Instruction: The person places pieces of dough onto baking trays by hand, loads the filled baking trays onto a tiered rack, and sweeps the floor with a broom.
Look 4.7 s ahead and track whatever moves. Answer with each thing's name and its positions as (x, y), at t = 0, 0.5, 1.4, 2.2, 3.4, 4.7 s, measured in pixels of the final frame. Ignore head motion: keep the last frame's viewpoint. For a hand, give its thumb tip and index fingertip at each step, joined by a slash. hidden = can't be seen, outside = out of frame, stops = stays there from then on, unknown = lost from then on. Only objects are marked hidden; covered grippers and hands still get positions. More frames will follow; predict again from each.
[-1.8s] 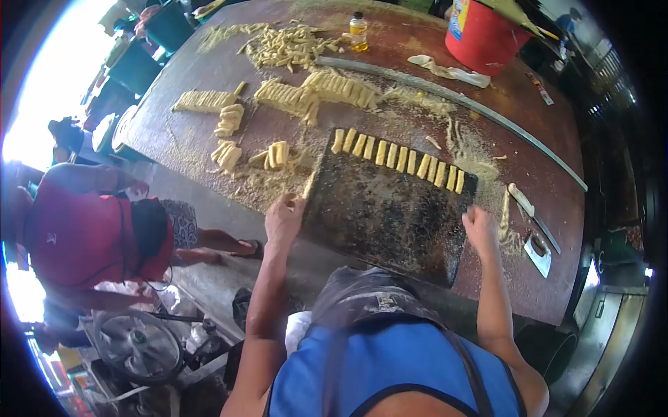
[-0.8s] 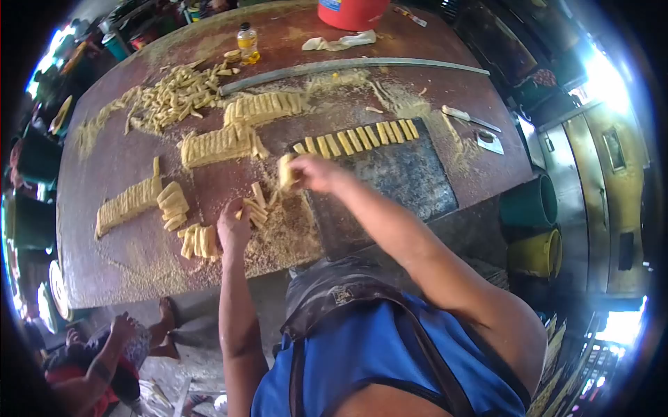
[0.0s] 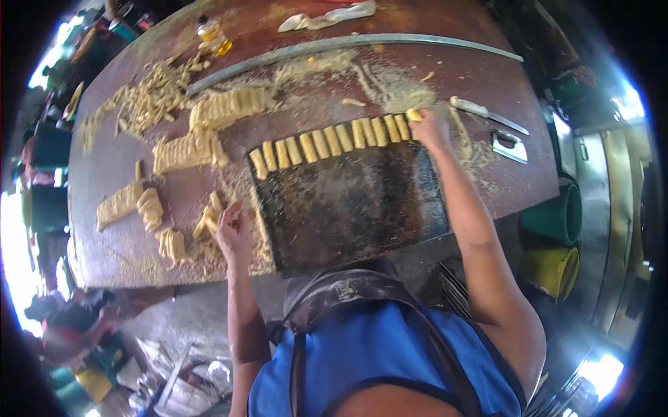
yellow dough strip: (413, 116) (265, 186) (266, 192) stops
bunch of dough strips: (210, 218) (210, 218) (210, 218) (210, 218) (210, 218) (330, 176)
left hand: (243, 212)/(239, 203) (232, 202)/(231, 191) (248, 218)/(233, 198) (197, 213)/(199, 203) (208, 217)/(196, 214) (326, 183)/(321, 168)
right hand: (410, 123)/(416, 114) (262, 193)/(272, 185) (280, 184)/(279, 180) (266, 192)/(274, 188) (264, 180)/(265, 180) (342, 177)/(348, 172)

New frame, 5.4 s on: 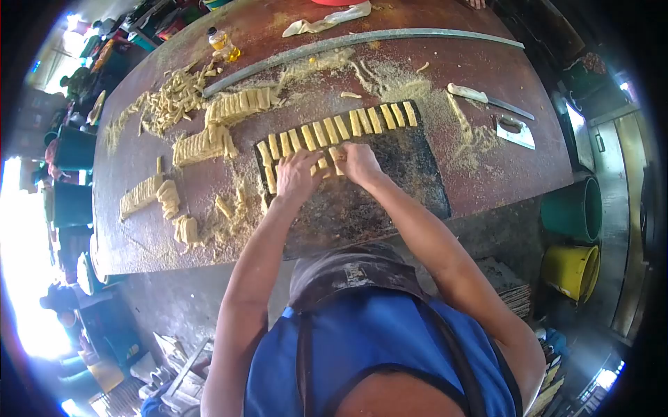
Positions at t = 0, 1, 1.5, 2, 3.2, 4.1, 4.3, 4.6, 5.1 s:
bunch of dough strips: (327, 162) (307, 168) stops
yellow dough strip: hidden (219, 208) (341, 157) stops
bunch of dough strips: (186, 229) (204, 220) (237, 199) (232, 201) (293, 169) (356, 149) (360, 147) (369, 142) (384, 141)
left hand: (327, 173)/(320, 156) (207, 230)/(193, 214) (222, 205)/(211, 198) (217, 211)/(211, 195) (281, 178)/(285, 175) (353, 171)/(349, 153) (357, 171)/(352, 153) (363, 167)/(358, 148) (382, 160)/(379, 142)
right hand: (340, 162)/(343, 158) (231, 209)/(238, 201) (344, 152)/(349, 152) (235, 198)/(248, 198) (290, 178)/(284, 169) (355, 151)/(371, 138) (360, 147)/(371, 142) (370, 146)/(379, 136) (386, 141)/(390, 130)

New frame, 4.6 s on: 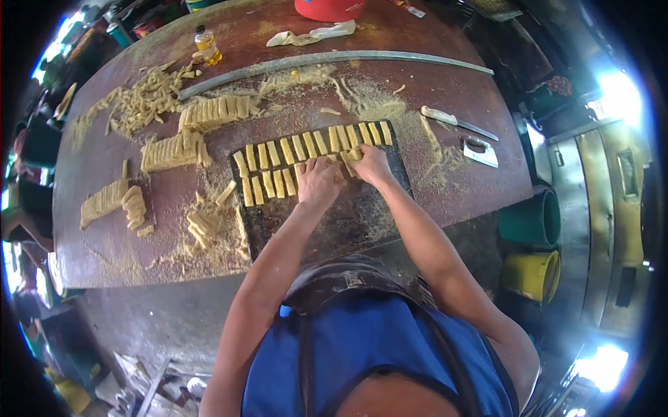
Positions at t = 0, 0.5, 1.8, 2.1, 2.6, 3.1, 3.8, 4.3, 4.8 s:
bunch of dough strips: (349, 158) (358, 158) (372, 160) (377, 158) (382, 161) (378, 161) (368, 162) stops
yellow dough strip: (225, 193) (225, 193) (225, 193) (225, 193) (225, 193) (225, 193) (224, 192) (255, 223) (254, 226)
left hand: (342, 183)/(338, 164) (361, 176)/(359, 158) (380, 176)/(377, 155) (389, 172)/(380, 155) (386, 178)/(380, 155) (384, 174)/(377, 156) (185, 220)/(180, 212) (190, 246)/(187, 239) (188, 231)/(186, 223)
right hand: (348, 163)/(356, 153) (363, 158)/(367, 147) (377, 157)/(380, 151) (384, 152)/(386, 148) (403, 154)/(401, 148) (393, 150)/(395, 149) (225, 198)/(222, 193) (257, 222)/(258, 214) (199, 227)/(206, 221)

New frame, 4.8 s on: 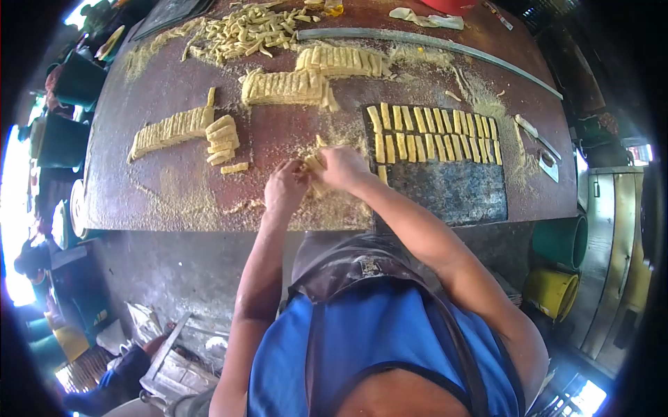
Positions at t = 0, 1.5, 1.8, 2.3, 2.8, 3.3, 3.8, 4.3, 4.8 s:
bunch of dough strips: (311, 165) (399, 174) (407, 179) stops
yellow dough strip: hidden hidden hidden hidden (315, 151) (298, 148) (428, 168) (437, 178) (437, 178)
bunch of dough strips: hidden hidden hidden hidden hidden hidden hidden (236, 149) (210, 151)
left hand: (305, 175)/(302, 166) (396, 177)/(393, 167) (401, 173)/(396, 166) (411, 195)/(410, 175) (315, 159)/(304, 158) (306, 151)/(303, 147) (434, 174)/(429, 160) (422, 186)/(416, 163) (218, 160)/(197, 154)
right hand: (318, 173)/(326, 168) (409, 181)/(416, 173) (417, 175)/(422, 172) (420, 173)/(423, 171) (368, 163)/(367, 162) (338, 163)/(345, 164) (441, 177)/(443, 173) (440, 159)/(442, 154) (231, 123)/(237, 116)

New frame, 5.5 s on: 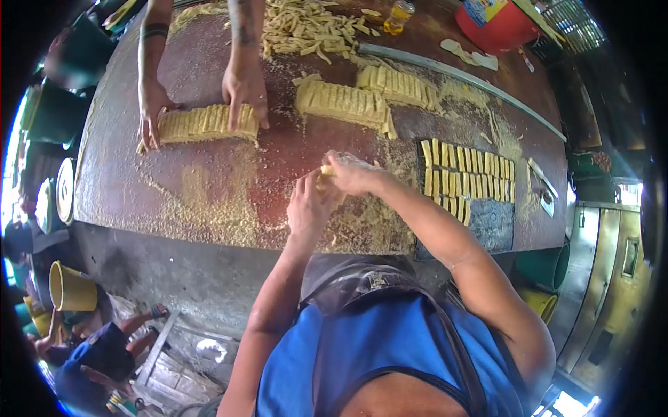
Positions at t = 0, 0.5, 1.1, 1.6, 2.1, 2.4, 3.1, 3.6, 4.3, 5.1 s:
bunch of dough strips: (328, 174) (464, 180) (477, 207) (486, 209) (490, 210) (496, 213) (488, 213) stops
bunch of dough strips: (320, 186) (349, 193) (341, 191) (341, 191) (341, 191) (341, 191) (330, 186) (371, 174) (496, 211) (502, 211)
left hand: (331, 195)/(316, 169) (352, 207)/(345, 193) (479, 230)/(480, 212) (480, 226)/(484, 209) (490, 226)/(493, 210) (497, 227)/(503, 211) (340, 207)/(326, 191) (339, 203)/(332, 189) (499, 220)/(499, 210) (508, 226)/(512, 212)
right hand: (322, 183)/(330, 161) (468, 180)/(461, 174) (484, 211)/(486, 202) (491, 211)/(492, 207) (498, 210)/(500, 206) (505, 207)/(504, 205) (334, 183)/(336, 166) (370, 168)/(363, 163) (504, 213)/(507, 204) (513, 208)/(513, 207)

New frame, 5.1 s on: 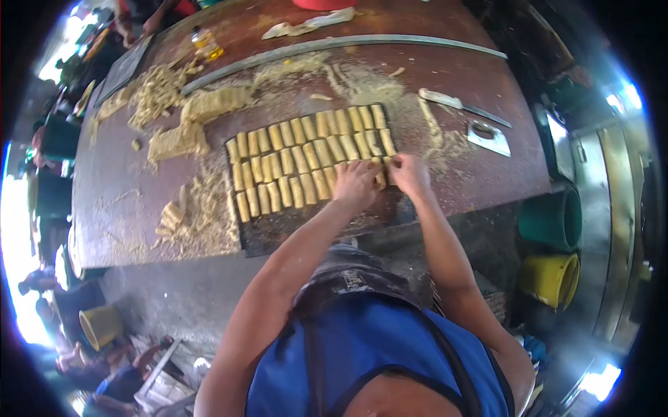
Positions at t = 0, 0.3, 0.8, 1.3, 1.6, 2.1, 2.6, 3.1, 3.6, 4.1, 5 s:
bunch of dough strips: (385, 172) (357, 173) (378, 172) stops
yellow dough strip: hidden (166, 214) (155, 213) (231, 233) (246, 242) (243, 240) (244, 237) (235, 242) (228, 241) (221, 240) hidden
yellow dough strip: hidden (173, 202) (162, 205) (250, 225) (247, 238) (235, 243) (232, 237) (240, 240) hidden hidden hidden
bunch of dough strips: (172, 217) (172, 217) (172, 217) (172, 217) (172, 217) (172, 217) (172, 217) (172, 217) (169, 210) (183, 195) (271, 230)
left hand: (381, 188)/(381, 167) (270, 179)/(267, 166) (167, 212)/(161, 206) (231, 222)/(230, 214) (245, 232)/(242, 221) (235, 248)/(231, 232) (212, 226)/(214, 215) (238, 255)/(233, 232) (164, 226)/(157, 212) (162, 220)/(157, 211) (267, 249)/(263, 231)
right hand: (390, 162)/(394, 161) (343, 152)/(346, 153) (181, 200)/(178, 197) (267, 225)/(276, 219) (259, 235)/(267, 231) (250, 230)/(255, 226) (244, 240)/(252, 234) (257, 226)/(260, 218) (172, 214)/(182, 200) (176, 201)/(181, 193) (278, 230)/(285, 219)

